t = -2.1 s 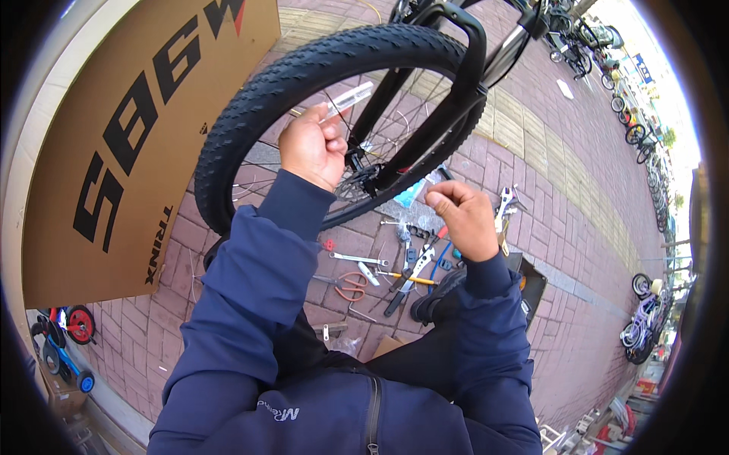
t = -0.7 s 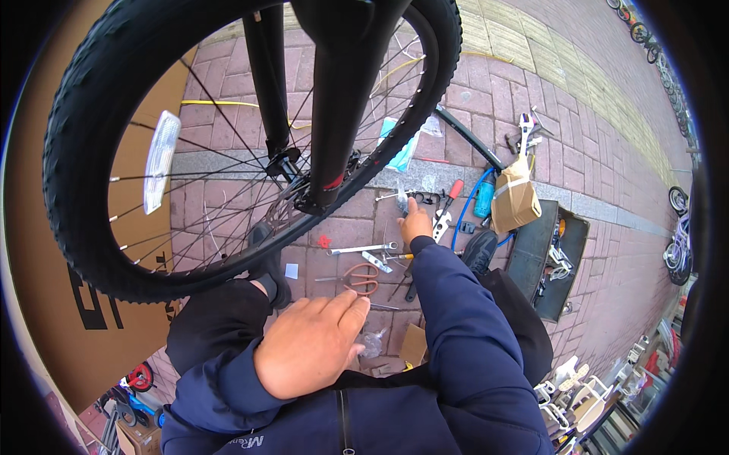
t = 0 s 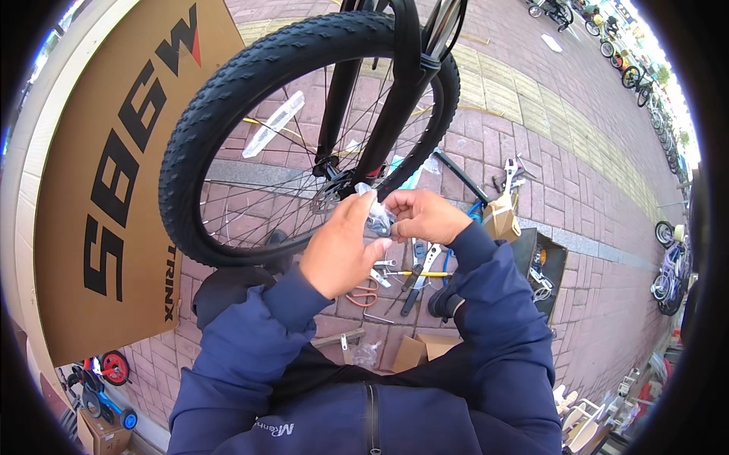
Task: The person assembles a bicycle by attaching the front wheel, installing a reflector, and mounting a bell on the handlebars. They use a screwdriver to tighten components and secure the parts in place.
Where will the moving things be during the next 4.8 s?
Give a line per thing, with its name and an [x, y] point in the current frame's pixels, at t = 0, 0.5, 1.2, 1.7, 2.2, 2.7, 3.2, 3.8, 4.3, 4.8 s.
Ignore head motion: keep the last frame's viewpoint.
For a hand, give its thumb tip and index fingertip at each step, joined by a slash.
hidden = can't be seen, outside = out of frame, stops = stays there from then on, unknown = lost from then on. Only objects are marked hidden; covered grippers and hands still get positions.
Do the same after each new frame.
black bicycle bell: [378, 224] [432, 249] [422, 233] [416, 238] [419, 235] [410, 237] [409, 237] [425, 232] [427, 240] [411, 213]
small clear plastic bag: [374, 214] [413, 220] [418, 216] [410, 222] [412, 218] [401, 223] [401, 218] [416, 216] [422, 219] [406, 194]
left hand: [382, 244]/[372, 196] [417, 208]/[412, 201] [403, 202]/[416, 205] [391, 200]/[418, 212] [402, 213]/[414, 210] [387, 196]/[417, 205] [403, 215]/[408, 202] [402, 220]/[409, 206] [398, 219]/[411, 213] [385, 202]/[394, 193]
right hand: [394, 228]/[384, 216] [439, 215]/[438, 216] [441, 192]/[437, 199] [431, 208]/[431, 209] [431, 205]/[431, 202] [432, 202]/[431, 208] [417, 218]/[419, 211] [439, 191]/[436, 192] [418, 211]/[417, 207] [409, 220]/[416, 191]

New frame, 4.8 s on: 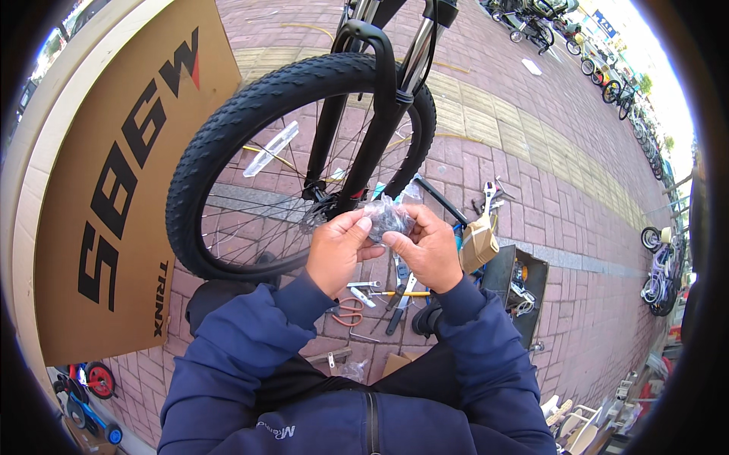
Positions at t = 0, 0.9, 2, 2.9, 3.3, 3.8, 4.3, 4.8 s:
black bicycle bell: [387, 222] [390, 230] [374, 210] [369, 241] [370, 256] [373, 227] [364, 230] [337, 171]
small clear plastic bag: [387, 216] [392, 227] [374, 275] [374, 275] [374, 275] [374, 275] [374, 275] hidden
red-handled screwdriver: hidden hidden hidden [428, 244] [428, 244] [427, 213] [360, 281] [361, 239]
left hand: [367, 220]/[376, 213] [367, 233]/[376, 216] [369, 225]/[367, 214] [372, 258]/[370, 246] [372, 271]/[368, 262] [371, 247]/[367, 244] [369, 230]/[370, 234] [338, 186]/[345, 186]
right hand: [388, 235]/[395, 210] [390, 246]/[392, 203] [384, 234]/[379, 229] [402, 291]/[405, 294] [409, 275]/[411, 279] [442, 208]/[445, 211] [384, 222]/[387, 221] [356, 237]/[354, 200]

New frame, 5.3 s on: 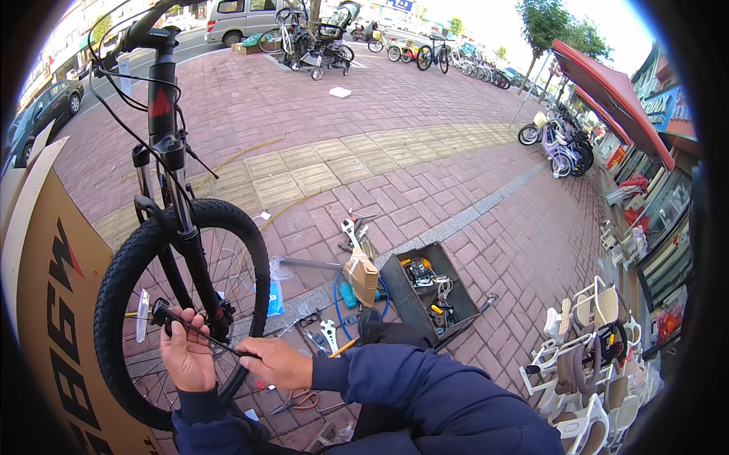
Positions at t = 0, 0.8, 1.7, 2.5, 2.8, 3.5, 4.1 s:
black bicycle bell: [163, 312] [199, 315] [195, 317] [210, 324] stops
red-handled screwdriver: [237, 351] [248, 351] [265, 374] [268, 370] stops
left hand: [170, 323]/[174, 311] [205, 326]/[212, 319] [204, 329]/[211, 323] [222, 334]/[225, 326] stops
right hand: [242, 362]/[237, 350] [246, 357]/[253, 351] [246, 368]/[251, 373] [249, 367]/[255, 363] stops

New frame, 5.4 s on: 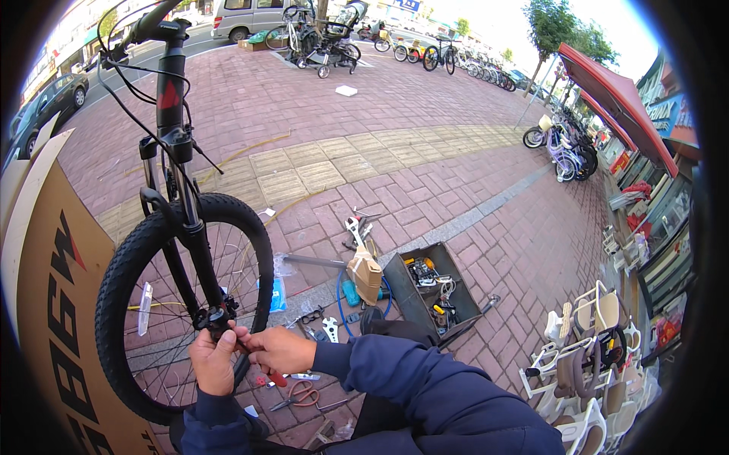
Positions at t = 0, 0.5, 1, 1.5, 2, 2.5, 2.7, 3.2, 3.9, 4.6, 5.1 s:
black bicycle bell: [216, 321] [215, 322] [216, 322] [215, 321] [200, 315] [252, 325] [252, 325] [252, 324] [266, 313] [250, 312] [225, 321]
red-handled screwdriver: [267, 367] [271, 371] [271, 372] [271, 369] [274, 356] [294, 354] [297, 355] [297, 355] [303, 347] [308, 341] [338, 301]
left hand: [227, 330]/[229, 322] [228, 330]/[229, 322] [228, 329]/[229, 323] [227, 330]/[228, 323] [214, 325]/[216, 319] [251, 343]/[248, 335] [246, 342]/[244, 333] [246, 342]/[246, 334] [250, 339]/[249, 325] [232, 326]/[240, 327] [216, 330]/[225, 330]
right hand: [250, 361]/[256, 358] [252, 361]/[255, 358] [249, 361]/[254, 357] [249, 363]/[261, 359] [245, 338]/[245, 331] [250, 339]/[246, 316] [250, 338]/[248, 315] [251, 336]/[250, 314] [262, 325]/[262, 302] [272, 313]/[263, 294] [313, 251]/[310, 246]

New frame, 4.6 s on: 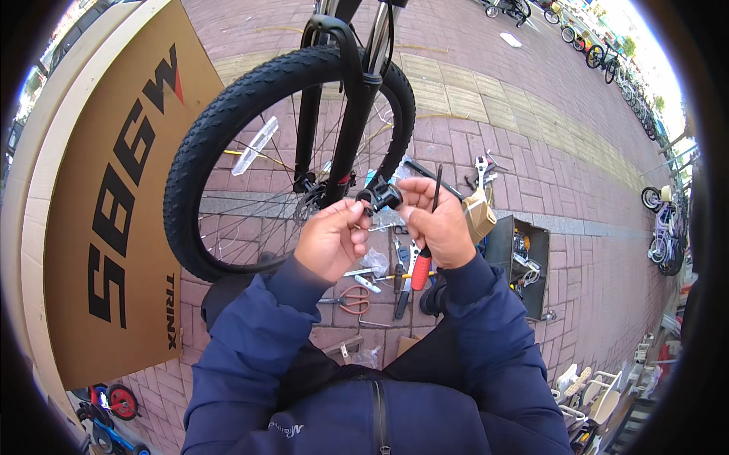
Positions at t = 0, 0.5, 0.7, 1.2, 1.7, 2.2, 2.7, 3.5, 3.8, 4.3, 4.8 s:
black bicycle bell: [382, 197] [349, 194] [359, 199] [358, 222] [369, 241] [373, 240] [372, 238] [374, 237] [377, 232] [371, 208] [354, 209]
red-handled screwdriver: [425, 256] [468, 231] [468, 237] hidden hidden hidden hidden hidden hidden [430, 235] [423, 223]
black reflector clamp bracket: [406, 229] [406, 229] [406, 229] [406, 229] [406, 229] [415, 228] [403, 253] hidden hidden [405, 234] [384, 243]
black-backed rectangular reflector: hidden [441, 251] [441, 251] [441, 251] [441, 251] [441, 251] [441, 251] hidden hidden [395, 220] [375, 227]
left hand: [354, 203]/[361, 208] [332, 199]/[346, 203] [329, 197]/[343, 204] [348, 219]/[342, 222] [360, 244]/[355, 247] [362, 245]/[362, 246] [360, 244]/[359, 247] [361, 242]/[360, 245] [367, 236]/[370, 237] [365, 207]/[373, 216] [348, 209]/[359, 219]
right hand: [405, 208]/[402, 185] [473, 168]/[469, 162] [466, 177]/[462, 173] [410, 274]/[413, 276] [397, 244]/[402, 237] [411, 239]/[418, 235] [400, 263]/[406, 258] [435, 257]/[440, 257] [433, 249]/[438, 250] [396, 243]/[417, 228] [379, 241]/[385, 215]

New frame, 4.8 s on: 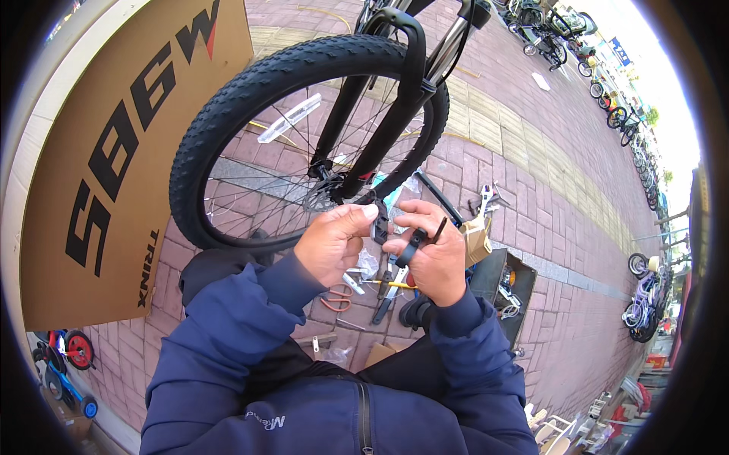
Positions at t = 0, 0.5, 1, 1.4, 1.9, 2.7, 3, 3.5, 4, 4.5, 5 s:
black bicycle bell: [374, 207] [381, 199] [386, 211] [379, 203] [378, 205] hidden hidden hidden hidden [393, 240] [397, 234]
red-handled screwdriver: [437, 237] [432, 269] [425, 275] [423, 284] [421, 268] [420, 247] [418, 242] [405, 249] [402, 247] [420, 238] [419, 285]
black reflector clamp bracket: [410, 248] [418, 235] [413, 245] [399, 244] [410, 221] [384, 242] [387, 244] [379, 248] [386, 249] [383, 238] [361, 229]
left hand: [368, 205]/[376, 218] [373, 202]/[379, 207] [378, 213]/[382, 220] [368, 204]/[373, 212] [364, 201]/[375, 210] [375, 222]/[380, 236] [374, 228]/[375, 244] [369, 236]/[370, 247] [377, 230]/[386, 246] [381, 216]/[388, 232] [370, 204]/[381, 230]
right hand: [390, 245]/[404, 220] [397, 245]/[410, 220] [390, 251]/[413, 239] [405, 251]/[396, 237] [398, 239]/[400, 224] [383, 255]/[394, 220] [379, 261]/[392, 225] [368, 268]/[383, 237] [367, 271]/[377, 235] [381, 271]/[388, 220] [404, 238]/[401, 214]

